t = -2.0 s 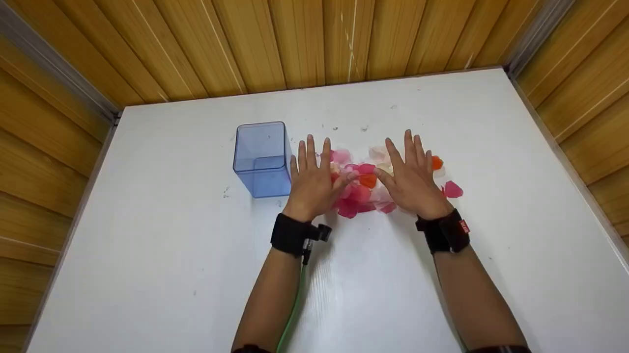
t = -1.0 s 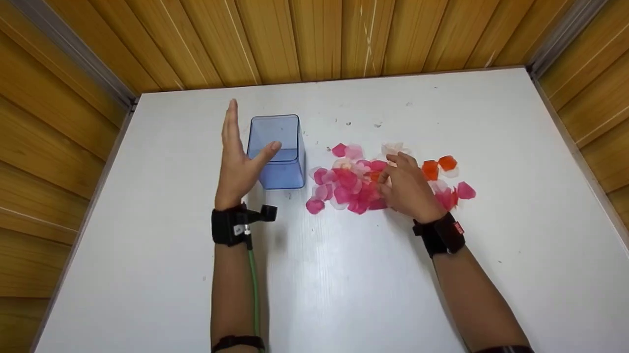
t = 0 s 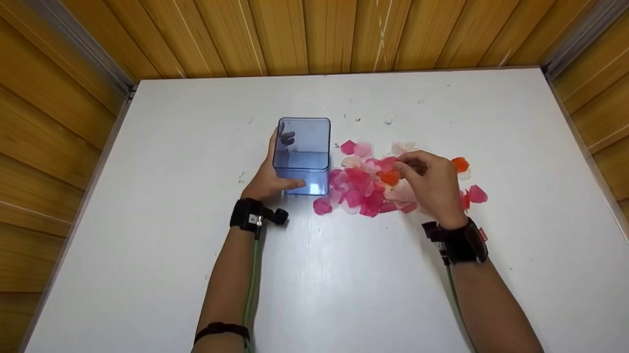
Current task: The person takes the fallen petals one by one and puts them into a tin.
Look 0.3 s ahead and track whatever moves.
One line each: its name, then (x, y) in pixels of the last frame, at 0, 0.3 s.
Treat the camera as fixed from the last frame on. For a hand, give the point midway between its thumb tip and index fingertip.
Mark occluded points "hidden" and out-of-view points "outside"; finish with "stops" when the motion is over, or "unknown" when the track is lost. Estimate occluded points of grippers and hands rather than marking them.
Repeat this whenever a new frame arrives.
rose-pink petal: (387, 164) (367, 154)
right hand: (400, 165) (386, 156)

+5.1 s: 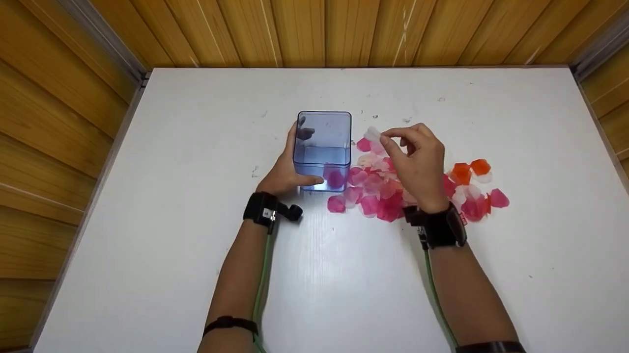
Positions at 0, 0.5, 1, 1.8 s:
translucent white petal: (372, 134) (328, 154) (334, 173) (334, 173)
magenta petal: (405, 162) (405, 162) (402, 157) (399, 151)
right hand: (386, 140) (343, 157) (387, 141) (410, 156)

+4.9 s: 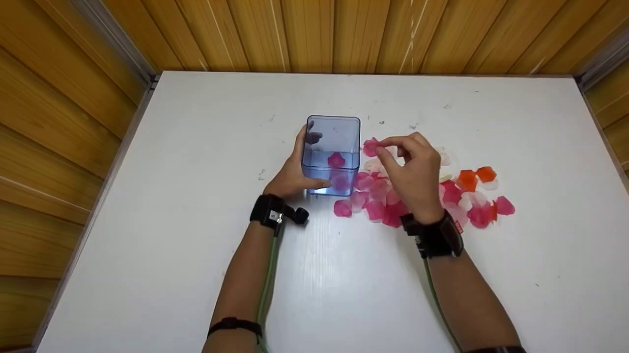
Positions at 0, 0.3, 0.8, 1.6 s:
bright pink petal: (371, 146) (339, 155) (321, 173) (321, 173)
pale pink fabric blossom: (442, 157) (442, 157) (442, 157) (430, 160)
right hand: (383, 149) (354, 157) (391, 145) (445, 152)

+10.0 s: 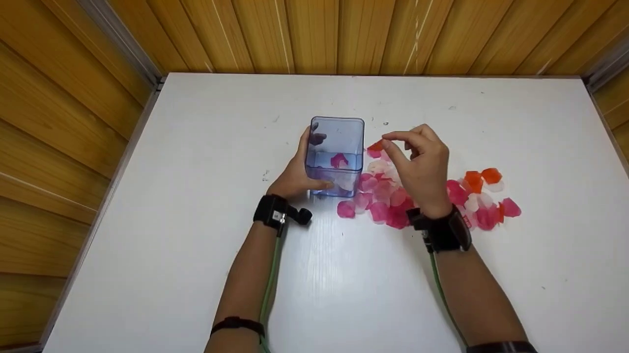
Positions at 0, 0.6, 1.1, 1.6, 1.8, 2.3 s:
orange petal: (376, 146) (347, 181) stops
pale pink petal: hidden hidden hidden (428, 177) (427, 168) (397, 138)
right hand: (390, 141) (363, 154) (425, 166) (430, 178) (435, 168) (411, 141)

